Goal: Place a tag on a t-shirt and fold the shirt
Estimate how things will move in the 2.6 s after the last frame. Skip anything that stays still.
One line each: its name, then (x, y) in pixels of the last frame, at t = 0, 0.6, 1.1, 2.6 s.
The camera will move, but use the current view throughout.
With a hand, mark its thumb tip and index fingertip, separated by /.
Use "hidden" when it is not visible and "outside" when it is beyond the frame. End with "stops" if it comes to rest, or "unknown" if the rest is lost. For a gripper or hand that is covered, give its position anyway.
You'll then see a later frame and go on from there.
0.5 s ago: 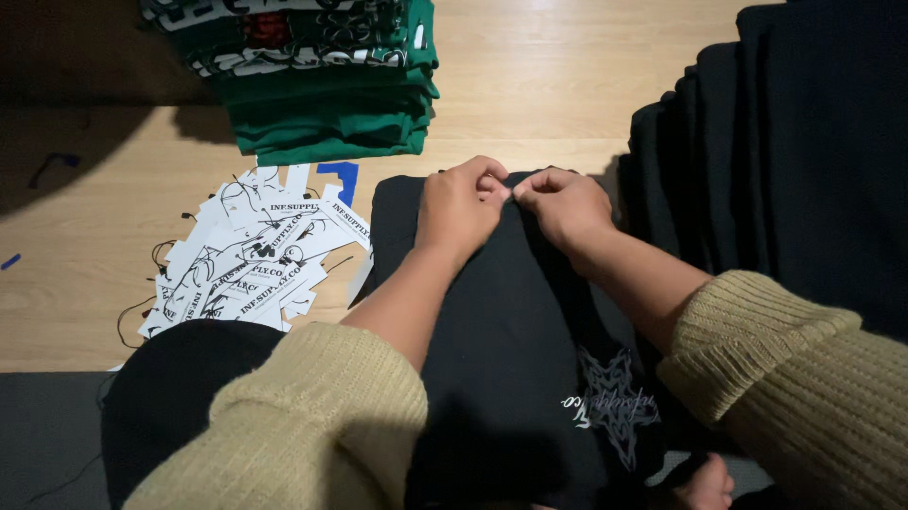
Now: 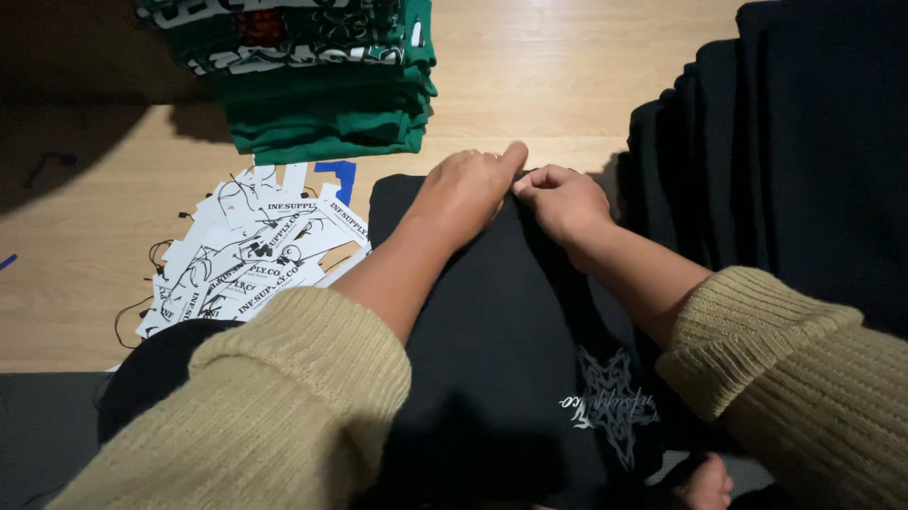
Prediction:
white paper hang tag: (363, 257) (370, 232) hidden (481, 184)
left hand: (493, 184)/(510, 169) (507, 214)/(505, 189) (507, 214)/(501, 188) (466, 182)/(481, 159)
right hand: (517, 192)/(519, 191) (545, 191)/(542, 190) (611, 167)/(619, 162) (538, 206)/(504, 191)

